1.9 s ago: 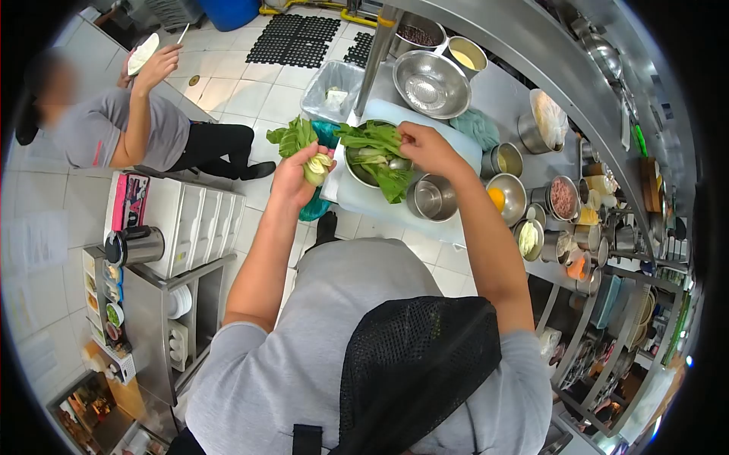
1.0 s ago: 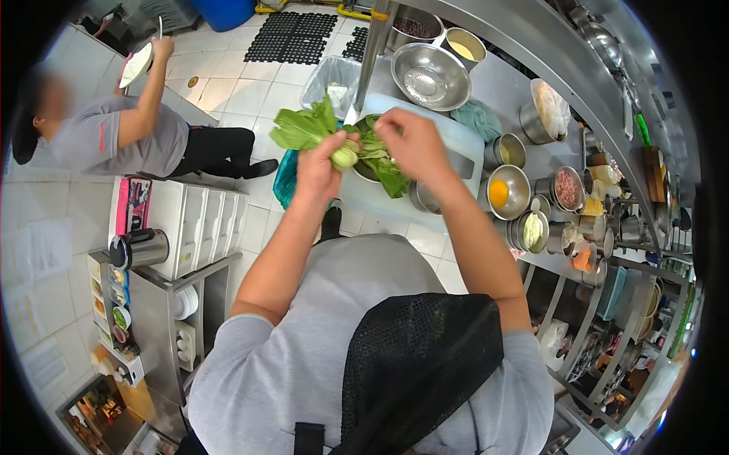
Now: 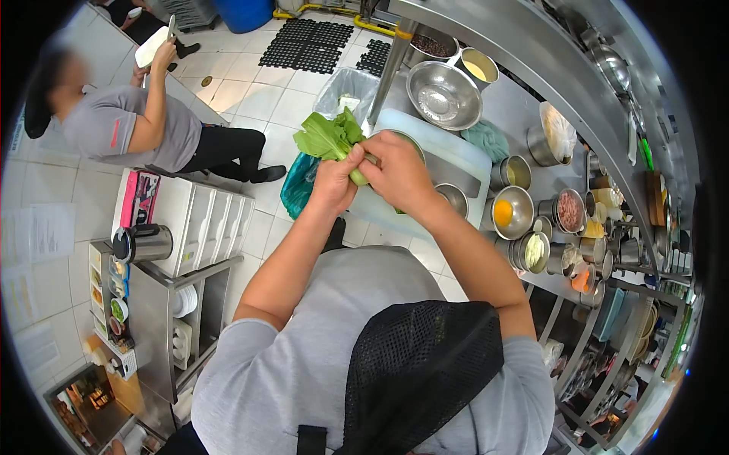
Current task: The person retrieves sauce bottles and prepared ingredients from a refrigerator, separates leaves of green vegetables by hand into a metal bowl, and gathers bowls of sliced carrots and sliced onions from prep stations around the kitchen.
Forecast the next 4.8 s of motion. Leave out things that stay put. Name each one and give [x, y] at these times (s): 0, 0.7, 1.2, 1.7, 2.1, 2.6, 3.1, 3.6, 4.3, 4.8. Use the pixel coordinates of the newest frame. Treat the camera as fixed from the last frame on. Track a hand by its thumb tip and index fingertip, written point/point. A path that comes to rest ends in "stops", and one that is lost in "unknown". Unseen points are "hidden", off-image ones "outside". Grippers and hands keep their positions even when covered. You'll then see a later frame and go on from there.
bunch of bok choy: [335, 142] [306, 156] [343, 149] [349, 150] [344, 147] [318, 147] [323, 152] [363, 152] [335, 145] [349, 129]
left hand: [354, 143]/[361, 137] [327, 160]/[328, 153] [346, 145]/[365, 140] [347, 145]/[364, 141] [333, 138]/[360, 131] [329, 149]/[338, 150] [334, 151]/[342, 151] [349, 141]/[381, 142] [335, 151]/[351, 145] [355, 137]/[366, 132]
right hand: [365, 163]/[364, 151] [396, 156]/[391, 147] [368, 152]/[359, 145] [385, 113]/[377, 99] [368, 153]/[363, 141] [401, 149]/[395, 143] [413, 152]/[404, 144] [377, 169]/[364, 164] [378, 192]/[391, 169] [421, 166]/[409, 159]

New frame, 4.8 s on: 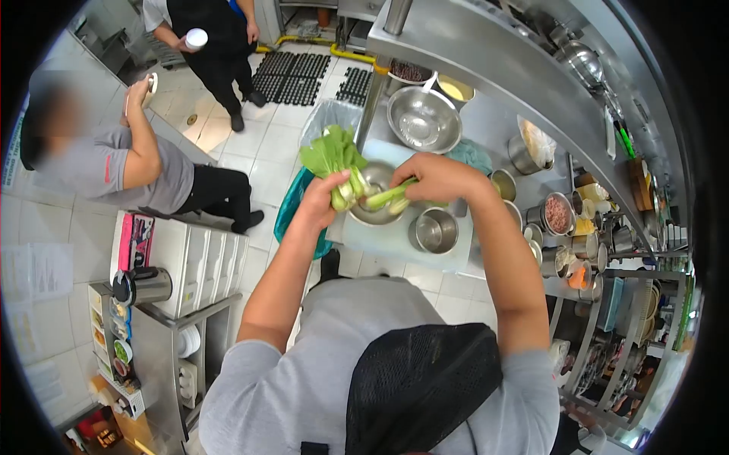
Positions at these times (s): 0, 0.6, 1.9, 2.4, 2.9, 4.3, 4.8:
bunch of bok choy: [337, 166] [372, 184] [328, 168] [409, 161] [463, 186] [449, 232] [448, 232]
left hand: [344, 174]/[354, 167] [365, 189]/[384, 176] [323, 178]/[341, 163] [407, 183]/[413, 170] [460, 211]/[458, 192] [439, 255]/[439, 208] [420, 250]/[422, 236]
right hand: [409, 196]/[397, 190] [359, 170]/[362, 142] [400, 192]/[399, 186] [440, 194]/[436, 187] [454, 239]/[490, 204] [439, 259]/[466, 232] [442, 260]/[456, 246]

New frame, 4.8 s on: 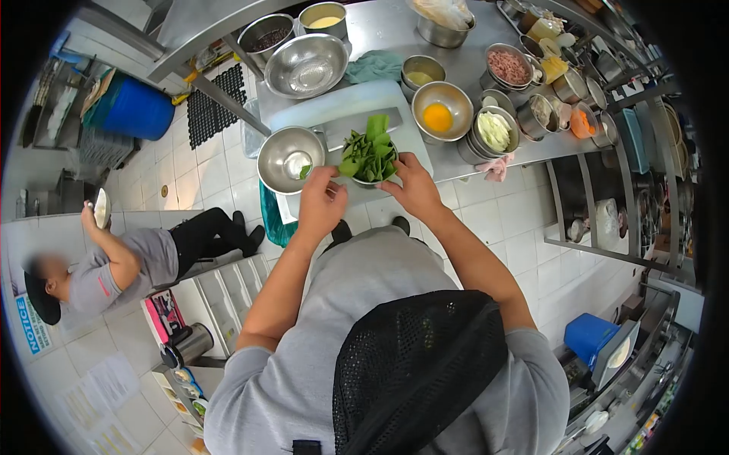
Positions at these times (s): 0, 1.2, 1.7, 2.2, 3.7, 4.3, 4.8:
bunch of bok choy: [369, 152] [335, 133] [296, 152] [352, 88] hidden hidden hidden
small steel mixing bowl: [292, 160] [292, 160] [292, 160] [292, 160] [292, 160] [215, 184] hidden
tall steel canister: [370, 163] [339, 151] [309, 166] [346, 119] hidden outside outside
white paper slip: outside outside outside outside outside [602, 205] [695, 212]
left hand: [347, 188]/[340, 174] [271, 111]/[269, 109] [229, 142]/[230, 142] [239, 195]/[229, 199] [238, 210]/[241, 214] [219, 185]/[213, 185] [470, 167]/[458, 162]
right hand: [383, 184]/[392, 161] [360, 182]/[363, 129] [326, 195]/[322, 152] [379, 154]/[383, 105] outside [606, 260]/[609, 248] [687, 250]/[694, 242]

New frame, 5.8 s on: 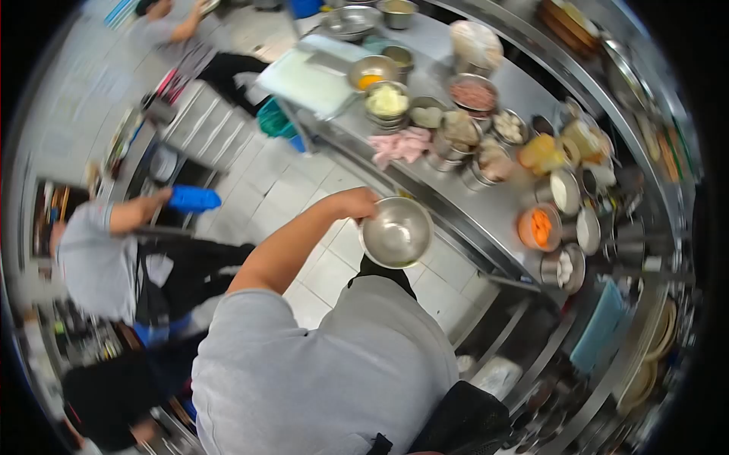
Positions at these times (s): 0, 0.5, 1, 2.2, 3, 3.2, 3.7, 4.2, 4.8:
small steel mixing bowl: hidden hidden [289, 173] [226, 83] [255, 48] [252, 49] [251, 51] [225, 51] [350, 238]

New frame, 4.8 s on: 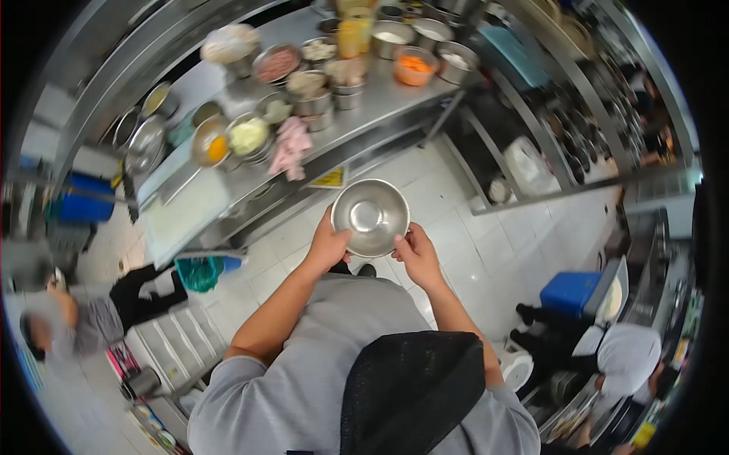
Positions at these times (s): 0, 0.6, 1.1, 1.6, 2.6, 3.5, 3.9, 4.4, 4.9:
small steel mixing bowl: [370, 217] [409, 138] hidden hidden hidden hidden hidden hidden hidden
steel cup of sliced cabbage: [248, 136] [248, 136] [248, 136] [248, 136] [248, 134] [147, 144] [171, 149] [176, 156] [176, 156]
left hand: [345, 230]/[342, 201] [405, 147]/[403, 143] [416, 122]/[421, 125] [356, 217]/[341, 220] [229, 144]/[231, 148] [136, 157]/[141, 156] [160, 157]/[163, 158] [168, 144]/[171, 149] [238, 141]/[233, 148]
right hand: [397, 238]/[399, 224] [481, 245]/[480, 245] [489, 265]/[489, 268] [491, 207]/[492, 207] [263, 122]/[265, 121] [271, 124]/[276, 124] stops

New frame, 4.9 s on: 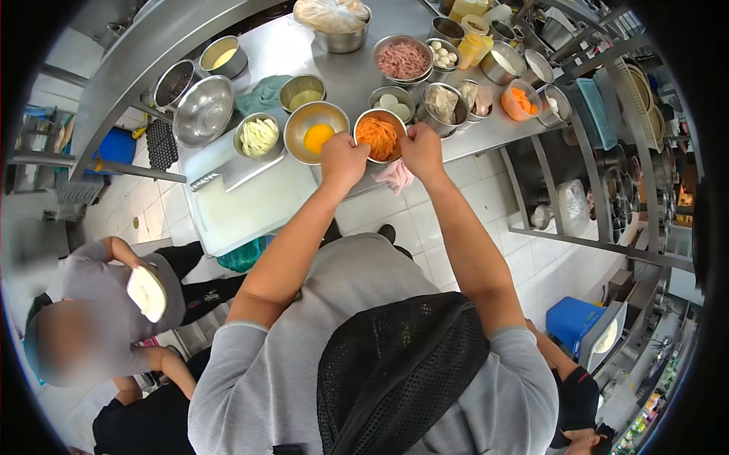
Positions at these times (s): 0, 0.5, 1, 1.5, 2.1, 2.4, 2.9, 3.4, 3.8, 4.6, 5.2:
steel cup of shredded carrots: [378, 135] [351, 116] [264, 189] stops
steel cup of sliced red onions: hidden [377, 140] [377, 140] [377, 140] [377, 140] [380, 150] [389, 148] [386, 126] [361, 130] [364, 163] [400, 147]
steel cup of minced garlic: hidden hidden hidden hidden hidden hidden hidden [392, 160] [392, 160] [424, 156] [459, 168]
pink cloth: [395, 175] [401, 155] [399, 155] [410, 156] [493, 119] [494, 125] stops
left hand: [362, 146]/[353, 152] [322, 121]/[326, 133] [245, 184]/[242, 189] [363, 156]/[361, 172] [366, 155]/[364, 161] [369, 163]/[364, 168] [376, 157]/[366, 157] [357, 130]/[350, 132] [338, 138]/[334, 140] [349, 173]/[342, 174] [441, 199]/[433, 185]
right hand: [404, 137]/[410, 136] [402, 164]/[407, 156] [392, 174]/[395, 156] [422, 174]/[417, 163] [492, 120]/[495, 120] [406, 150]/[407, 142] [407, 153]/[415, 151] [433, 115]/[411, 114] [417, 127]/[392, 130] [429, 185]/[435, 178] [491, 185]/[497, 173]

